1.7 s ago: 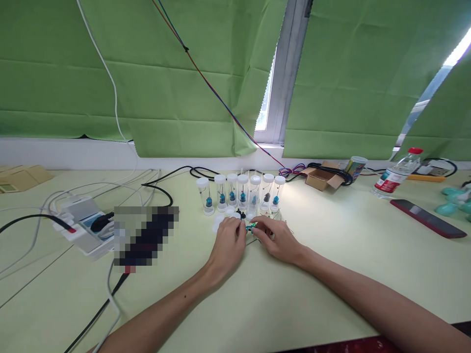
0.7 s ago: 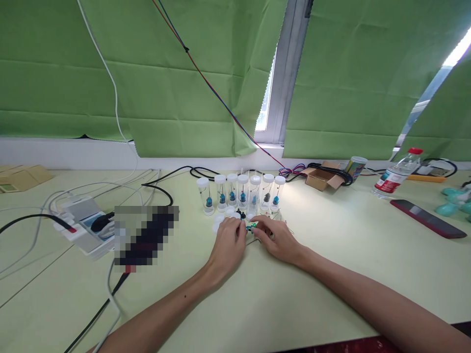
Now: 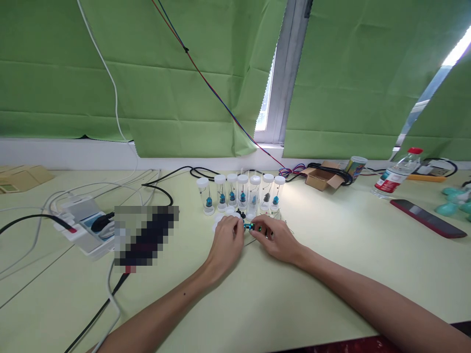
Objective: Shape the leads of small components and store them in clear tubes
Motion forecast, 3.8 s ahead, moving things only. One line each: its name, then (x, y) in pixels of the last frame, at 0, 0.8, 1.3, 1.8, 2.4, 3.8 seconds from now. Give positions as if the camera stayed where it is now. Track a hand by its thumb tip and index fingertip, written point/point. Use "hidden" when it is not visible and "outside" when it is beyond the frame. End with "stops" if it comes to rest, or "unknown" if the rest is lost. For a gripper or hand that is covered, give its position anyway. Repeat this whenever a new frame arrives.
right hand: (254, 234)/(251, 226) (255, 226)/(262, 239) (253, 232)/(252, 230) (255, 228)/(262, 241) (254, 232)/(252, 229) (255, 229)/(263, 240)

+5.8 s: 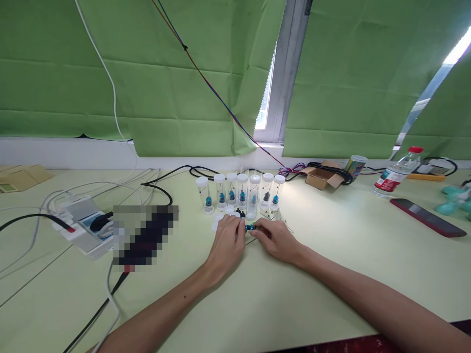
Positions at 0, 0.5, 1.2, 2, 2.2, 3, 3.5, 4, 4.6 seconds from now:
small blue component with wire leads: (250, 227) (252, 228) (255, 233) (258, 219) (256, 223) (246, 230) (247, 230) (248, 231) (251, 230)
left hand: (243, 221)/(240, 236) (245, 223)/(245, 236) (249, 226)/(252, 225) (242, 217)/(243, 223) (243, 218)/(244, 223) (245, 219)/(246, 224) (246, 221)/(250, 224) (248, 221)/(252, 223) (250, 222)/(255, 226)
right hand: (253, 231)/(255, 235) (253, 234)/(248, 226) (253, 238)/(248, 234) (257, 224)/(255, 219) (255, 229)/(254, 222) (256, 224)/(252, 219) (259, 219)/(255, 213) (262, 217)/(258, 222) (258, 218)/(259, 221)

